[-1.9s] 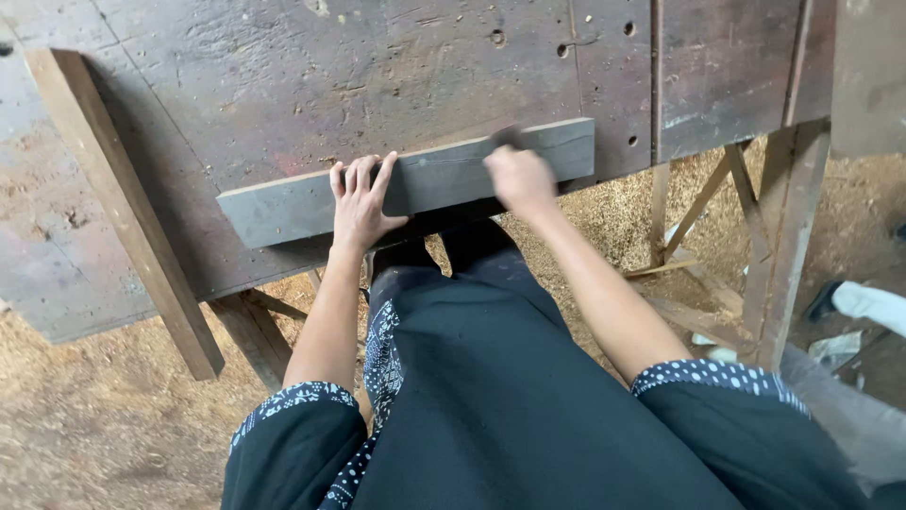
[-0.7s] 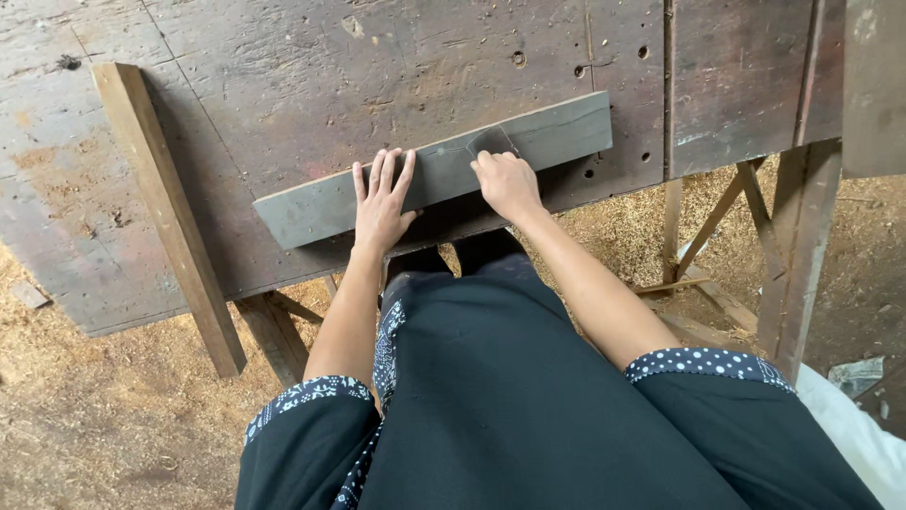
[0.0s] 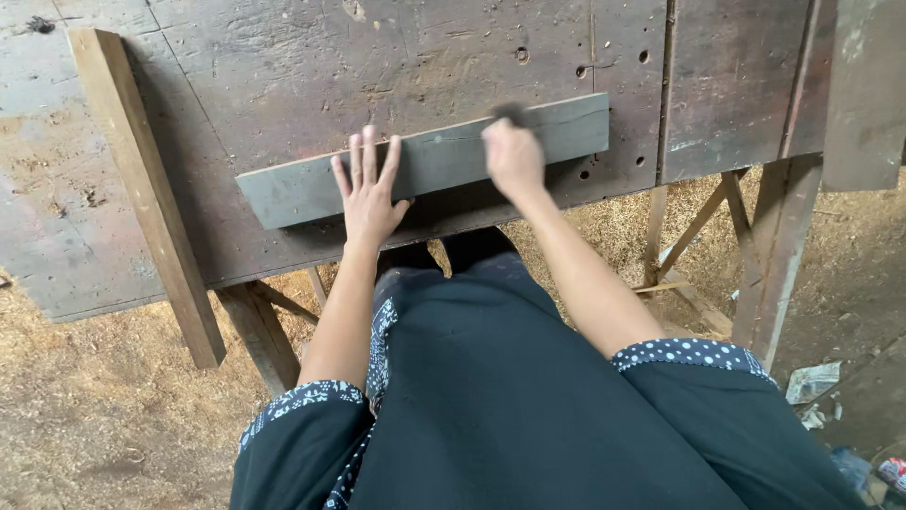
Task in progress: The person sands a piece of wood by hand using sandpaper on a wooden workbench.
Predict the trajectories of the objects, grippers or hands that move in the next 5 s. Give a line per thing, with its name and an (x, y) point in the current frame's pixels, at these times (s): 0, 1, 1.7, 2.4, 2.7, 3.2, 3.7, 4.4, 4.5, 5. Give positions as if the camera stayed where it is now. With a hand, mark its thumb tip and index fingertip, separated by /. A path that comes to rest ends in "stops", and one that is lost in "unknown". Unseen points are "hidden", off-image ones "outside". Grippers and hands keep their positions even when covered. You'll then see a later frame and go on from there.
dark piece of sandpaper: (508, 115) (582, 110) (583, 116) (507, 140) (507, 113) (518, 134) (536, 117) (498, 141) (557, 114) (555, 103)
right hand: (490, 129)/(490, 141) (553, 117)/(558, 136) (563, 122)/(569, 144) (489, 158)/(503, 167) (492, 129)/(500, 149) (501, 152)/(515, 173) (512, 128)/(523, 144) (484, 153)/(496, 164) (538, 124)/(546, 142) (525, 111)/(532, 127)

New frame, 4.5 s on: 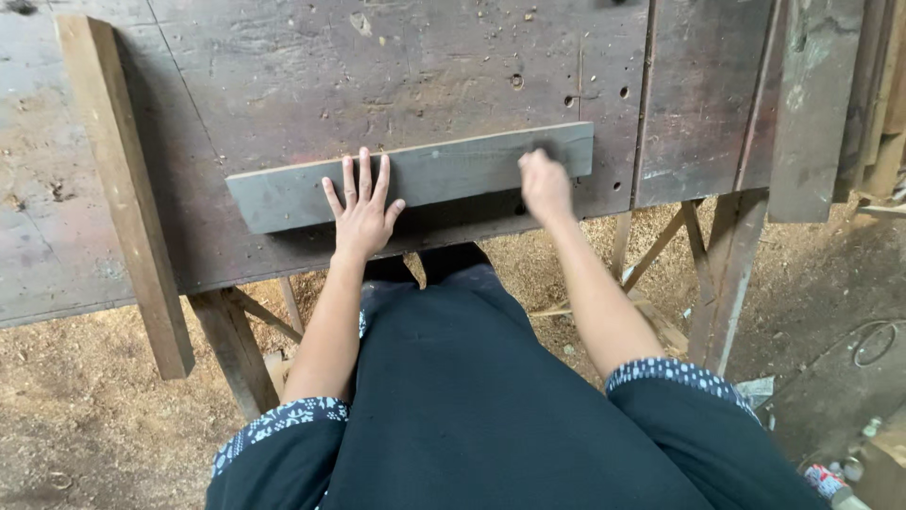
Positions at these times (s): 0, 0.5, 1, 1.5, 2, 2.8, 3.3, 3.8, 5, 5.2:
grey-faced wooden plank: (415, 176) (423, 173) (429, 170) (430, 170) (425, 171) (427, 169) (426, 168) (428, 170) stops
dark piece of sandpaper: (542, 149) (541, 139) (559, 125) (479, 155) (469, 170) (449, 136) (447, 169) (473, 156) (465, 169) (444, 134)
left hand: (404, 204)/(384, 159) (406, 202)/(384, 159) (406, 203)/(383, 159) (406, 200)/(385, 156) (402, 201)/(382, 158) (391, 201)/(359, 155) (391, 201)/(363, 153) stops
right hand: (525, 156)/(530, 173) (513, 144)/(518, 159) (535, 133)/(539, 148) (465, 164)/(473, 181) (455, 188)/(467, 194) (437, 155)/(450, 161) (436, 186)/(449, 188) (452, 179)/(465, 184) (454, 184)/(465, 188) (427, 161)/(434, 166)

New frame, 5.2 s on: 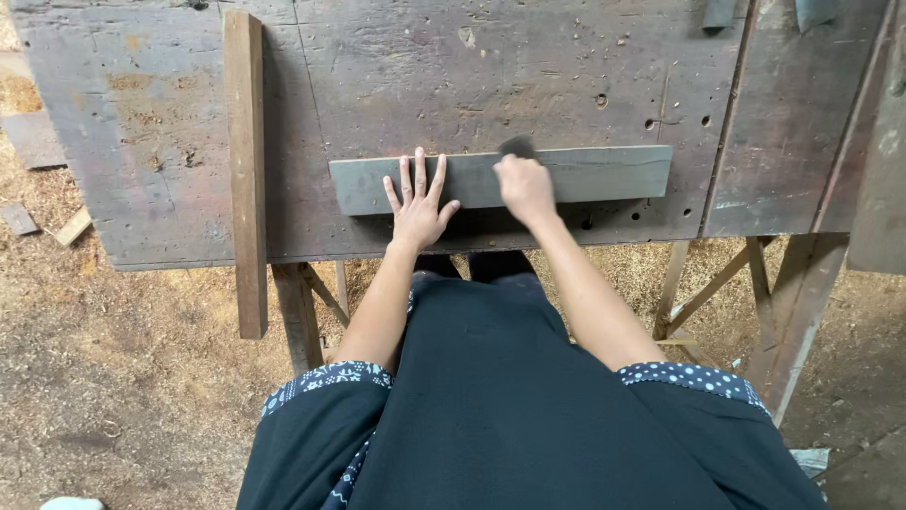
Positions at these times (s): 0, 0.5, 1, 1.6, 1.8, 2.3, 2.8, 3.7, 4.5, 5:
grey-faced wooden plank: (501, 180) (500, 177) (504, 173) (507, 174) (509, 175) (494, 181) (497, 180) (506, 179) (519, 172) (521, 171)
dark piece of sandpaper: (517, 147) (485, 175) (515, 167) (516, 172) (563, 146) (539, 180) (526, 174) (572, 154) (554, 149) (532, 142)
left hand: (458, 206)/(442, 158) (456, 203)/(440, 157) (442, 194)/(421, 152) (443, 196)/(423, 152) (443, 197)/(427, 155) (452, 202)/(440, 161) (454, 202)/(442, 161) (459, 201)/(447, 159) (441, 208)/(410, 141) (410, 206)/(420, 144)
right hand: (497, 170)/(502, 177) (479, 199)/(487, 201) (499, 181)/(509, 190) (497, 184)/(505, 189) (541, 154)/(547, 163) (522, 188)/(530, 203) (506, 190)/(516, 197) (541, 167)/(545, 178) (530, 156)/(537, 166) (508, 150)/(514, 161)

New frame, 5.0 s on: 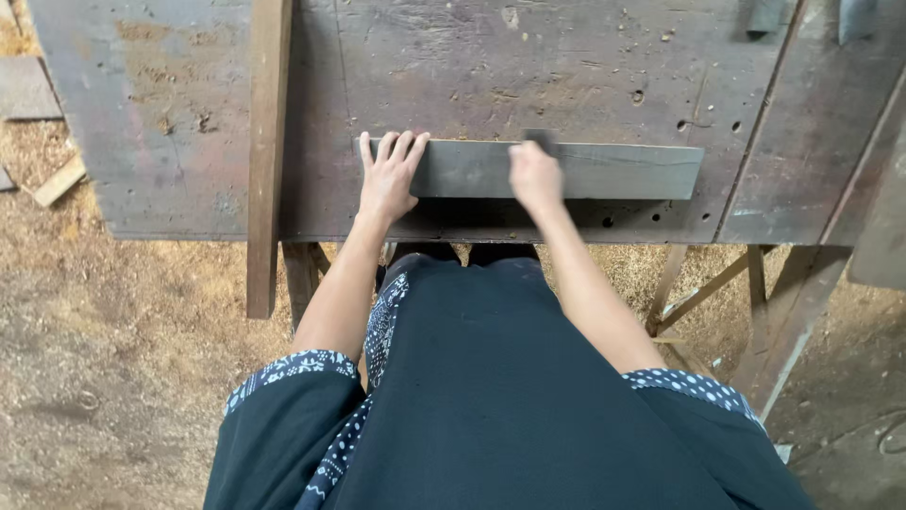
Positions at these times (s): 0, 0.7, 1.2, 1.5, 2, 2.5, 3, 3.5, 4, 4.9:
grey-faced wooden plank: (527, 170) (527, 165) (522, 160) (509, 156) (512, 158) (513, 159) (524, 163) (533, 169) (538, 171) (533, 164)
dark piece of sandpaper: (539, 140) (487, 165) (483, 135) (442, 149) (443, 124) (446, 152) (510, 164) (613, 153) (611, 144) (502, 164)
left hand: (409, 198)/(424, 134) (404, 200)/(414, 134) (406, 202)/(392, 138) (396, 202)/(387, 136) (396, 201)/(390, 136) (417, 213)/(400, 141) (436, 218)/(412, 140) (444, 224)/(421, 145) (448, 227)/(426, 146) (433, 187)/(416, 137)
right hand: (514, 147)/(518, 158) (474, 181)/(482, 185) (456, 150)/(468, 156) (434, 168)/(445, 168) (419, 144)/(432, 149) (438, 172)/(448, 173) (496, 176)/(505, 184) (582, 154)/(583, 166) (586, 159)/(591, 179) (490, 183)/(503, 189)

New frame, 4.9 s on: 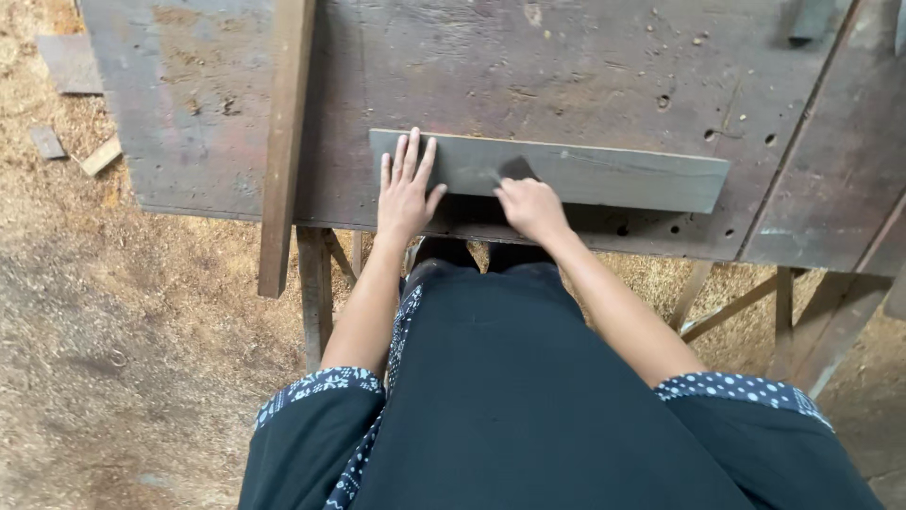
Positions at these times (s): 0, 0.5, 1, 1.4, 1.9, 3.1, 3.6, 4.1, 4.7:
grey-faced wooden plank: (546, 173) (540, 177) (545, 175) (544, 182) (543, 184) (537, 216) (539, 215) (534, 207) (528, 200)
dark piece of sandpaper: (515, 170) (507, 154) (588, 179) (652, 180) (671, 199) (575, 210) (601, 203) (588, 219) (637, 213)
left hand: (445, 187)/(431, 137) (432, 180)/(411, 132) (451, 203)/(412, 137) (444, 219)/(431, 142) (437, 218)/(428, 146) (416, 220)/(441, 190) (421, 209)/(450, 182) (475, 227)/(499, 178) (460, 202)/(480, 169)
right hand: (502, 188)/(514, 195) (484, 170)/(495, 176) (561, 188)/(562, 197) (631, 178)/(627, 186) (647, 192)/(639, 209) (562, 221)/(563, 234) (579, 213)/(581, 226) (567, 225)/(573, 239) (616, 203)/(606, 225)

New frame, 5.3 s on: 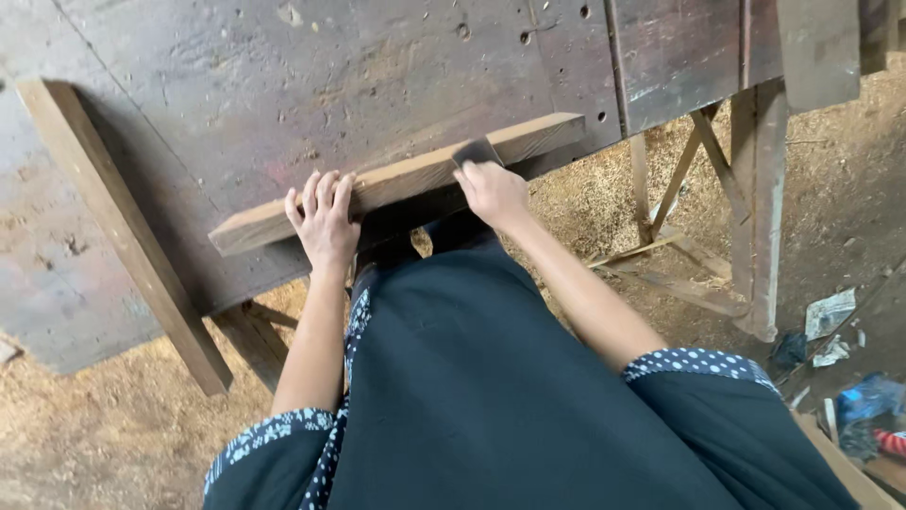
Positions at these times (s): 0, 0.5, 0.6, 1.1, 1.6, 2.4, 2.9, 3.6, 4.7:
grey-faced wooden plank: (401, 184) (401, 184) (399, 185) (406, 181) (405, 180) (406, 178) (430, 182) (349, 258) (176, 406)
dark piece of sandpaper: (476, 153) (526, 149) (563, 131) (526, 129) (487, 130) (532, 116) (464, 151) (405, 198) (268, 323)
left hand: (345, 222)/(349, 181) (345, 221)/(348, 182) (345, 222)/(348, 184) (345, 221)/(351, 180) (348, 218)/(351, 179) (356, 218)/(352, 173) (378, 217)/(363, 171) (338, 287)/(313, 275) (190, 446)/(187, 440)
right hand: (464, 168)/(479, 182) (506, 165)/(508, 171) (529, 135)/(530, 159) (498, 133)/(499, 151) (466, 144)/(479, 163) (505, 121)/(512, 142) (437, 168)/(454, 176) (413, 232)/(430, 225) (162, 348)/(117, 385)

